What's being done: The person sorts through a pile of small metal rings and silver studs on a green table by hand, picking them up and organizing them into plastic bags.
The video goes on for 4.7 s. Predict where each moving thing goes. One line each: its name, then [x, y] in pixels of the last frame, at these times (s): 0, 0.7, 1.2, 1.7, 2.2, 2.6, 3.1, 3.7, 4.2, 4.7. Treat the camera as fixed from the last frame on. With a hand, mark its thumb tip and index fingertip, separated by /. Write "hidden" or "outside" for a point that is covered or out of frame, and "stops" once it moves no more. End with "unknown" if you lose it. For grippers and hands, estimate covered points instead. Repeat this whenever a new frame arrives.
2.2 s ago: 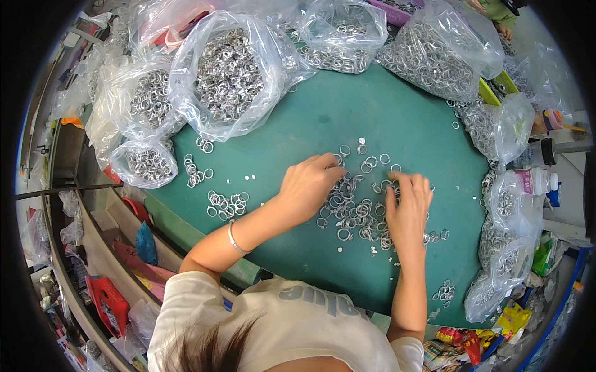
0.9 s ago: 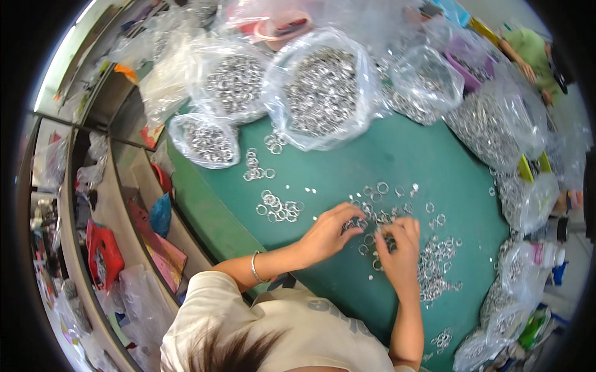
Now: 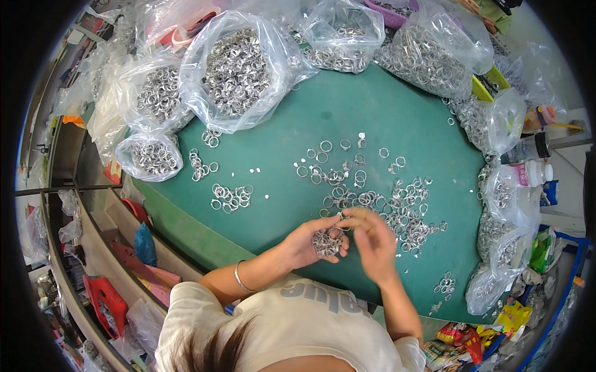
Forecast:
handful of silver rings: [326, 243] [332, 260] [320, 235] [347, 237] [356, 226] [362, 217] [370, 207] [375, 224] hidden hidden
small bunch of silver rings: hidden hidden hidden hidden hidden hidden [448, 233] [424, 262] [424, 259] [419, 265]
left hand: [332, 212]/[340, 230] [345, 240]/[351, 251] [338, 236]/[341, 234] [353, 233]/[358, 228] [381, 199]/[386, 193] [373, 211]/[380, 204] [372, 210]/[378, 205] [380, 228]/[387, 221] [381, 221]/[385, 216] [378, 228]/[382, 222]
right hand: [353, 225]/[352, 210] [355, 252]/[361, 238] [373, 250]/[373, 236] [372, 255]/[383, 232] [421, 242]/[429, 233] [425, 248]/[432, 244] [444, 236]/[452, 232] [409, 249]/[412, 242] [431, 253]/[424, 247] [416, 256]/[419, 238]

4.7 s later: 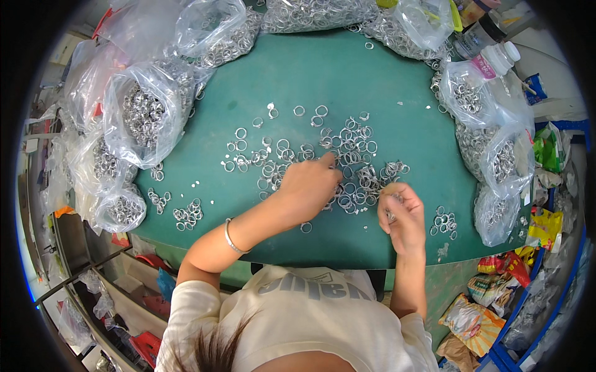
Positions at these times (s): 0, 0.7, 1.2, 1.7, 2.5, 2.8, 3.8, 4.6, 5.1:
handful of silver rings: hidden [306, 186] [307, 206] [290, 201] [303, 222] [240, 211] hidden hidden hidden
small bunch of silver rings: [392, 212] [372, 195] [360, 220] [366, 216] hidden hidden hidden hidden hidden
left hand: [332, 189]/[335, 181] [319, 194]/[327, 182] [312, 217]/[326, 200] [307, 201]/[313, 184] [292, 195]/[308, 202] [219, 187]/[232, 185] [244, 174]/[241, 156] [296, 205]/[295, 182] [313, 162]/[314, 146]
right hand: [383, 204]/[381, 183] [357, 191]/[354, 188] [371, 196]/[355, 202] [377, 194]/[362, 192] [357, 213]/[354, 203] [347, 208]/[345, 200] [306, 187]/[306, 178] [338, 201]/[341, 185] [350, 170]/[349, 148]

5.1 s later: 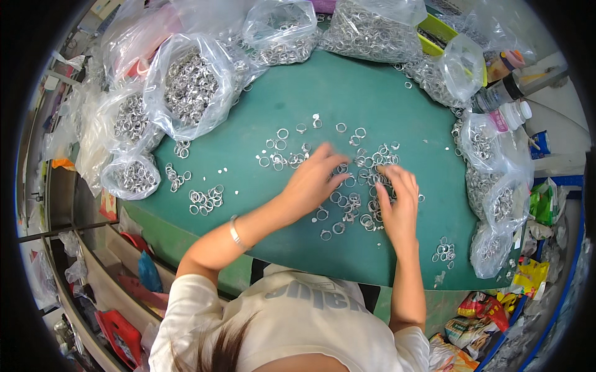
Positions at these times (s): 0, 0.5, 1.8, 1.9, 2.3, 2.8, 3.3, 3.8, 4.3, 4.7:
left hand: [343, 177]/[348, 162] [321, 177]/[331, 174] [297, 209]/[312, 205] [297, 210]/[312, 205] [249, 361]/[282, 352] outside outside [199, 163]/[214, 148] [195, 83]/[192, 65] [314, 216]/[324, 199]
right hand: [374, 191]/[378, 171] [356, 240]/[353, 223] [389, 226]/[390, 219] [378, 228]/[378, 221] [381, 233]/[382, 227] outside outside [358, 296]/[353, 287] [373, 234]/[396, 212] [375, 213]/[381, 195]

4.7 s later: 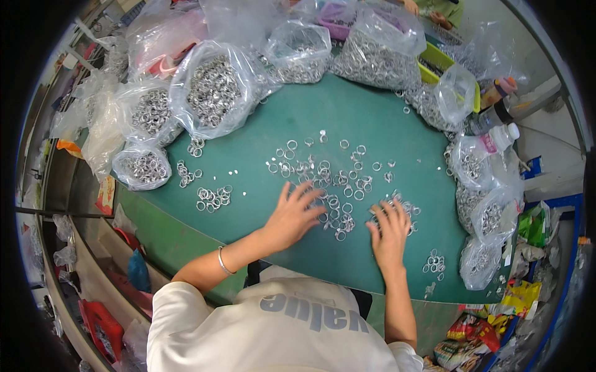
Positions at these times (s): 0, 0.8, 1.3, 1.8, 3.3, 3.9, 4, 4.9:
left hand: [313, 223]/[323, 208] [325, 208]/[333, 197] [324, 202]/[336, 193] [318, 208]/[321, 206] [208, 149]/[211, 137] [291, 215]/[293, 195] [289, 208]/[294, 189] [284, 221]/[285, 211]
right hand: [370, 224]/[376, 207] [361, 212]/[364, 206] [363, 228]/[365, 222] [349, 202]/[353, 199] [328, 212]/[325, 199] [315, 217]/[315, 205] [309, 207]/[311, 193] [329, 198]/[332, 185]

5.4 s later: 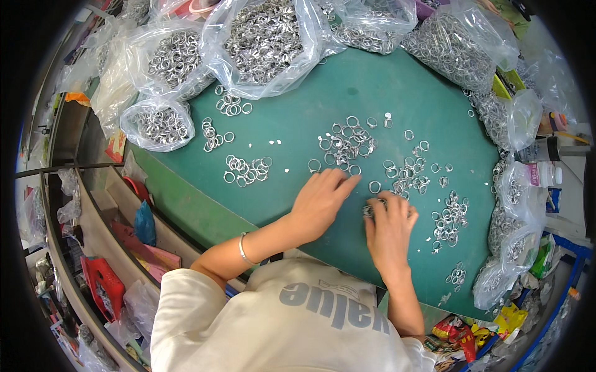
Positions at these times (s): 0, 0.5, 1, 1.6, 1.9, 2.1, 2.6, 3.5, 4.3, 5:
small pile of large silver rings: [247, 170] [247, 170] [247, 170] [247, 170] [247, 170] [247, 170] [259, 177] [206, 204] hidden hidden
left hand: [337, 195]/[352, 179] [325, 212]/[332, 202] [239, 102]/[237, 93] [239, 135]/[226, 120] [218, 142]/[215, 128] [243, 162]/[232, 139] [278, 185]/[273, 170] [195, 182]/[198, 162] [310, 165]/[313, 129] [367, 161]/[376, 144]
right hand: [372, 217]/[376, 200] [337, 116]/[352, 91] [336, 181]/[336, 160] [341, 174]/[338, 154] [355, 177]/[355, 156] [344, 157]/[348, 129] [307, 188]/[298, 166] [214, 175]/[202, 170] [352, 209]/[369, 186] [441, 199]/[441, 186]

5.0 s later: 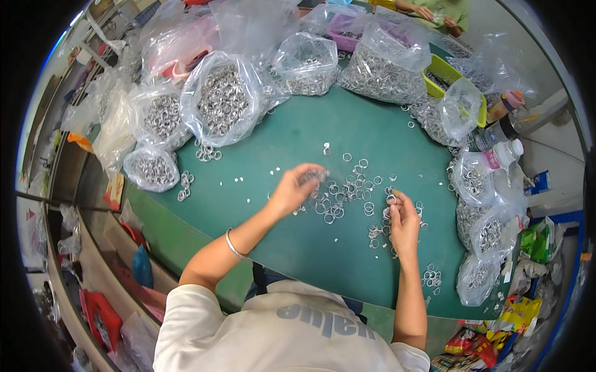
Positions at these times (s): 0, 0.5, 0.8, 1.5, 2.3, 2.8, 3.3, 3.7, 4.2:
a few stacked silver rings: hidden hidden hidden [316, 238] [313, 243] [308, 251] stops
left hand: [316, 186]/[322, 171] [281, 180]/[288, 156] [278, 224]/[288, 209] [268, 241]/[275, 227] [313, 254]/[318, 239] [302, 190]/[304, 168] [294, 212]/[303, 198] [277, 182]/[282, 165] [272, 191]/[282, 173]
right hand: [393, 207]/[391, 196] [342, 190]/[346, 186] [339, 226]/[341, 221] [320, 249]/[320, 240] [369, 229]/[374, 220] [339, 203]/[339, 183] [330, 195]/[334, 173] [373, 203]/[369, 194] [326, 216]/[324, 210]

